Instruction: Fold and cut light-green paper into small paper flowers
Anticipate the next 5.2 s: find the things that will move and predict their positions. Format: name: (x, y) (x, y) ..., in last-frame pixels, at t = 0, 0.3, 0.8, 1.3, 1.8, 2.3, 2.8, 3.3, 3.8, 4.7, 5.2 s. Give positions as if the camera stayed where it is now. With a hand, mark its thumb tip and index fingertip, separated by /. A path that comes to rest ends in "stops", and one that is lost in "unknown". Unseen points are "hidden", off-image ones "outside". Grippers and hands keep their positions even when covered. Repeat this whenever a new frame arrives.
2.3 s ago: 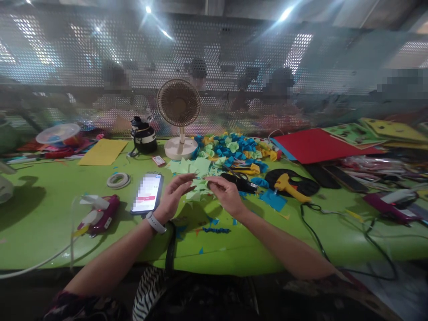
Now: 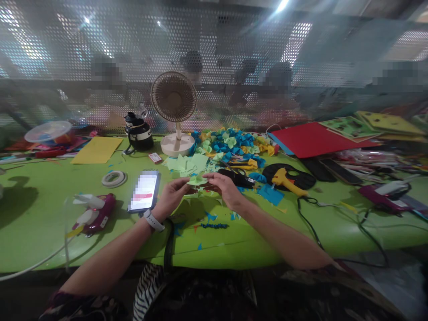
light-green paper flower: (197, 181) (196, 180) (197, 180) (197, 180) (198, 181) (196, 180) (198, 185) (199, 188) (200, 190) (200, 190) (198, 182)
left hand: (195, 183)/(196, 181) (193, 182)/(194, 180) (193, 183)/(195, 181) (194, 183)/(195, 181) (196, 184)/(197, 182) (193, 182)/(192, 182) (195, 187)/(198, 182) (192, 190)/(199, 185) (195, 192)/(200, 191) (196, 201)/(201, 177) (195, 194)/(192, 170)
right hand: (207, 179)/(200, 178) (210, 178)/(203, 176) (209, 180)/(202, 178) (208, 179)/(203, 178) (208, 178)/(203, 177) (206, 179)/(202, 177) (203, 185)/(199, 183) (203, 188)/(199, 190) (202, 190)/(198, 193) (202, 200)/(195, 194) (204, 186)/(195, 190)

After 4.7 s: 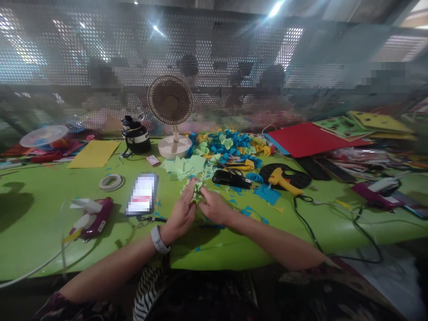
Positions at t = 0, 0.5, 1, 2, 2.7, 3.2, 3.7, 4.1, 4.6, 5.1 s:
light-green paper flower: (197, 192) (195, 183) (195, 185) (194, 184) (195, 183) (194, 181) (205, 199) (206, 203) stops
folded light-green paper piece: hidden hidden hidden hidden hidden (186, 194) (189, 195) (190, 188) (189, 183) (190, 183)
left hand: (194, 202)/(198, 179) (193, 195)/(189, 172) (195, 188)/(198, 182) (194, 187)/(192, 180) (187, 185)/(187, 177) (183, 182)/(182, 175) (188, 199)/(188, 195) (191, 190)/(185, 189) (189, 182)/(184, 173) (190, 182)/(186, 183)
right hand: (200, 201)/(193, 195) (201, 188)/(193, 191) (202, 188)/(196, 184) (201, 188)/(198, 181) (203, 186)/(198, 180) (208, 180)/(203, 178) (216, 198)/(208, 195) (241, 165)/(240, 165) (237, 175)/(237, 174) (244, 158)/(244, 159)

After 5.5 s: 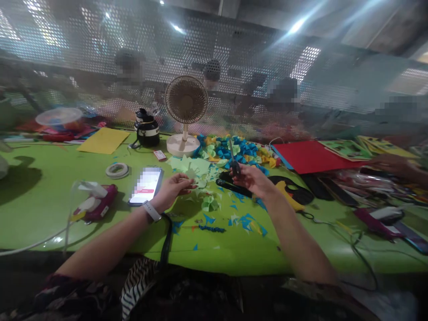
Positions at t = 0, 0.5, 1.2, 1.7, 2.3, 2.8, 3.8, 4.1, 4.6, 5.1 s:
folded light-green paper piece: (199, 182) (197, 181) (197, 181) (194, 179) (193, 177) (192, 177) (191, 176) (193, 178) (195, 180) (196, 181)
dark-handled scissors: (234, 163) (213, 188) (208, 194) stops
left hand: (195, 181)/(187, 179) (192, 176)/(187, 176) (194, 178)/(187, 180) (195, 180)/(187, 180) (195, 180)/(187, 180) (195, 180)/(186, 180) (196, 181)/(188, 182) (190, 172)/(188, 178) (193, 174)/(191, 181) (194, 175)/(192, 182)
right hand: (236, 170)/(232, 170) (210, 201)/(216, 198) (204, 204)/(213, 202) (205, 205)/(213, 201) (205, 204)/(214, 202) stops

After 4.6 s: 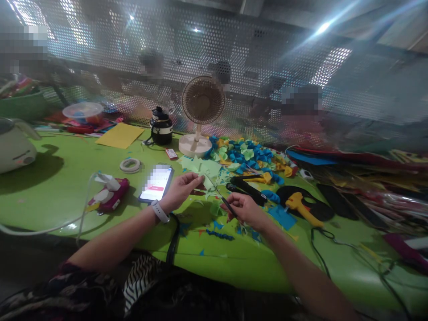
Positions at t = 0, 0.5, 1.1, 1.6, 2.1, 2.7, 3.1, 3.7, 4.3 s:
folded light-green paper piece: (207, 183) (208, 184) (208, 184) (203, 187) (198, 188) (205, 181) (208, 180) (211, 185) (207, 189)
dark-handled scissors: (223, 198) (223, 198) (223, 199) (220, 203) (219, 202) (258, 182) (257, 181) stops
left hand: (206, 177)/(203, 183) (207, 178)/(204, 184) (207, 179)/(204, 185) (195, 173)/(207, 177) (198, 177)/(203, 179) (205, 183)/(206, 180) (204, 181)/(206, 177) (206, 180)/(210, 174) (208, 183)/(212, 176)
right hand: (217, 206)/(226, 208) (218, 206)/(225, 208) (217, 206)/(224, 208) (212, 209)/(223, 211) (215, 208)/(221, 214) (261, 188)/(264, 189) (258, 188)/(261, 188) (213, 196)/(213, 191) (212, 192)/(210, 193)

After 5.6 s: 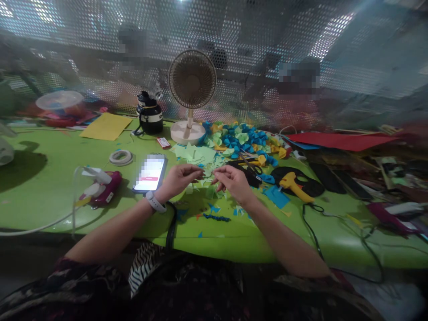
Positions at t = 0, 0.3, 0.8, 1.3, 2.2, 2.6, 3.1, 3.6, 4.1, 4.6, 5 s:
dark blue ridged stick: (217, 218) (213, 217) (218, 177) stops
right hand: (213, 173)/(214, 175) (214, 222)/(209, 218) (218, 179)/(214, 177) (214, 180)/(210, 177) (212, 183)/(208, 181) (208, 184)/(207, 177) stops

